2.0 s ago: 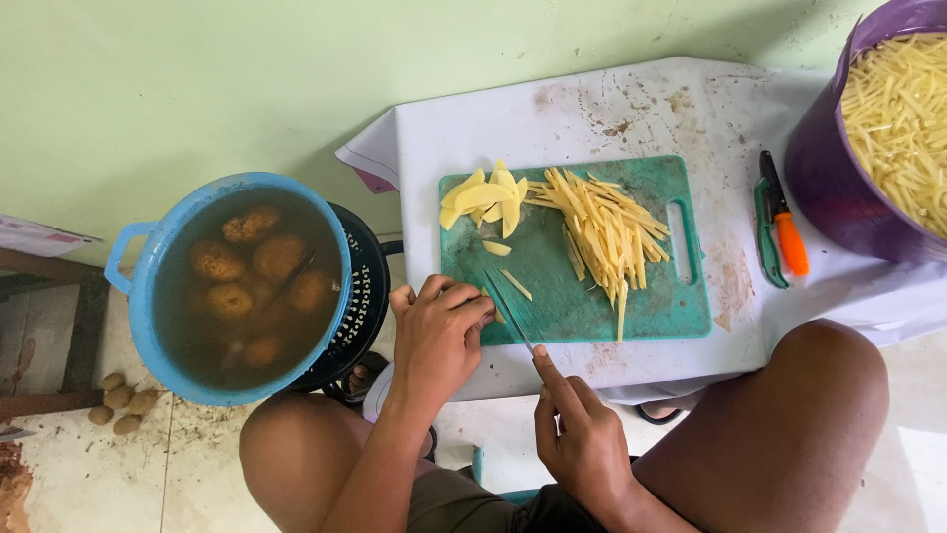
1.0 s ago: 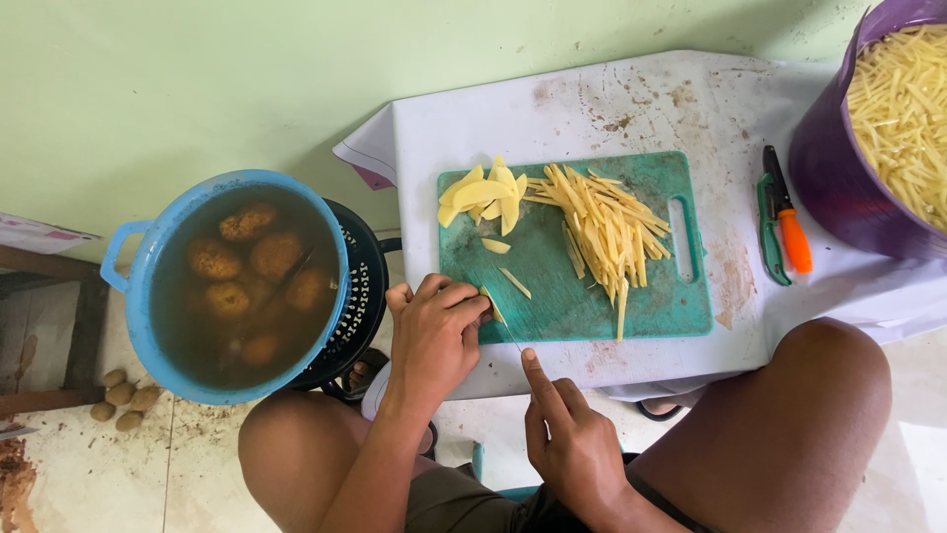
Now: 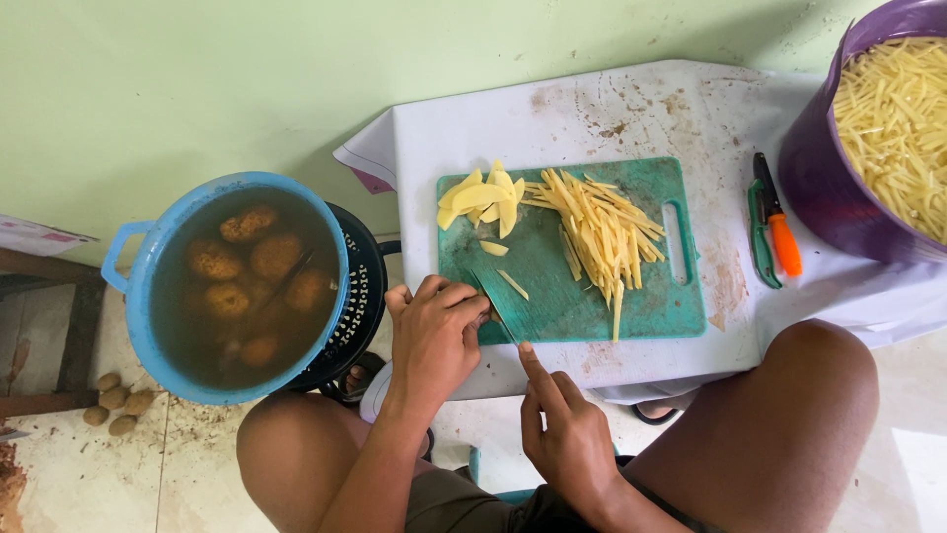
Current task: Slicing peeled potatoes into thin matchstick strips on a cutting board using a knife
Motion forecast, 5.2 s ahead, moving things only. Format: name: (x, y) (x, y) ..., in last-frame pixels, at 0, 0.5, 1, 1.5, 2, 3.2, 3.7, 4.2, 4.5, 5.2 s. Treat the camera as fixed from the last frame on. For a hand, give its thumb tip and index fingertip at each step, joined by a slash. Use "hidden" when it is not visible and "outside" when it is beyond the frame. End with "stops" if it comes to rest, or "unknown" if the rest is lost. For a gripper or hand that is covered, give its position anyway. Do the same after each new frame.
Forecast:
left hand: (457, 318)/(484, 317) (459, 316)/(484, 318) (459, 316)/(483, 316) (458, 317)/(483, 318) (460, 318)/(481, 322) (461, 320)/(481, 316) (471, 316)/(482, 316) (462, 316)/(469, 321) stops

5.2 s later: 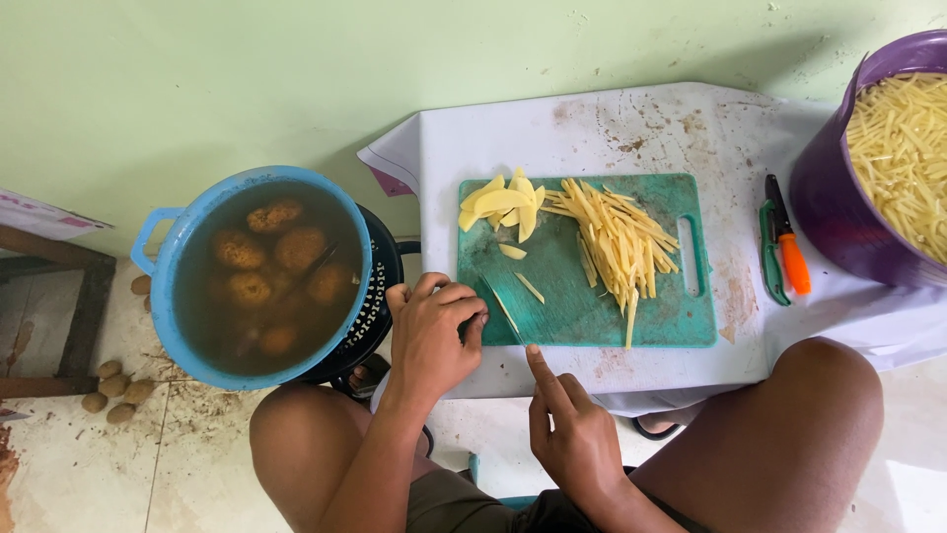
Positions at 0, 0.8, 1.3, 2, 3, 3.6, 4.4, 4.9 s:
black-handled kitchen knife: (518, 335) (538, 319) (546, 320) (594, 318) (606, 317) (572, 329) (540, 339) (535, 341)
small potato slice: (505, 311) (517, 294) (538, 285) (572, 268) stops
long potato slice: (499, 200) (499, 200) (499, 200) (499, 200) (506, 202) (500, 295) (512, 312) (513, 314)
thin potato strip: (530, 287) (528, 286) (544, 282) (577, 266) (589, 265) stops
left hand: (480, 316)/(484, 316) (487, 310)/(492, 298) (543, 347)/(538, 291) (473, 288)/(479, 268) (490, 215)/(500, 201) (499, 300)/(500, 302) (493, 324)/(503, 320) (487, 328)/(504, 326)
right hand: (544, 395)/(534, 348) (571, 364)/(547, 335) (584, 365)/(554, 339) (613, 366)/(613, 327) (620, 364)/(622, 326) (594, 380)/(592, 337) (565, 400)/(558, 352) (561, 400)/(555, 354)

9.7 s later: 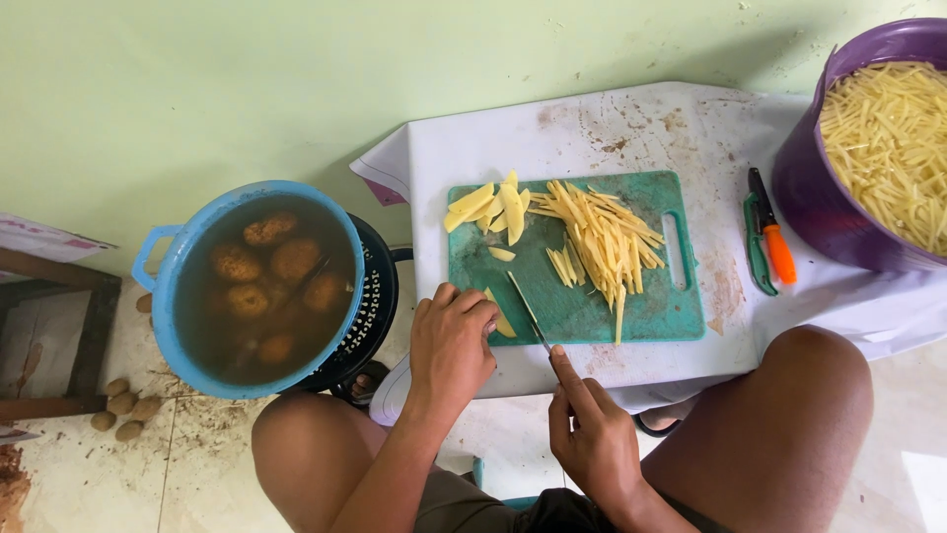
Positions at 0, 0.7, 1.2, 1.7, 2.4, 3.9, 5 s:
black-handled kitchen knife: (540, 335) (519, 343) stops
right hand: (563, 392)/(557, 351) (542, 400)/(537, 354) (541, 401)/(536, 356) (542, 399)/(535, 354) (541, 397)/(532, 349) (542, 410)/(538, 363) (538, 403)/(534, 356)

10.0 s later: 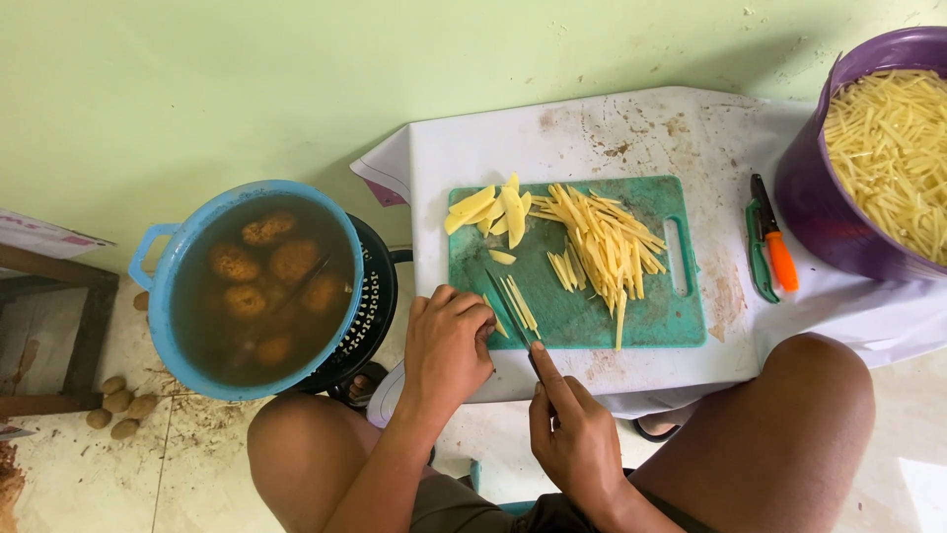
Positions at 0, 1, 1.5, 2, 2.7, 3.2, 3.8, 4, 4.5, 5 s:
black-handled kitchen knife: (522, 333) (512, 342) (511, 342) (522, 357) (534, 351) (519, 355) (515, 352) (511, 347) (514, 350) (527, 355)
right hand: (542, 391)/(539, 345) (533, 405)/(526, 355) (533, 402)/(526, 354) (545, 412)/(539, 366) (555, 407)/(553, 365) (542, 409)/(536, 366) (541, 411)/(533, 367) (537, 404)/(529, 360) (538, 408)/(531, 362) (551, 408)/(545, 364)

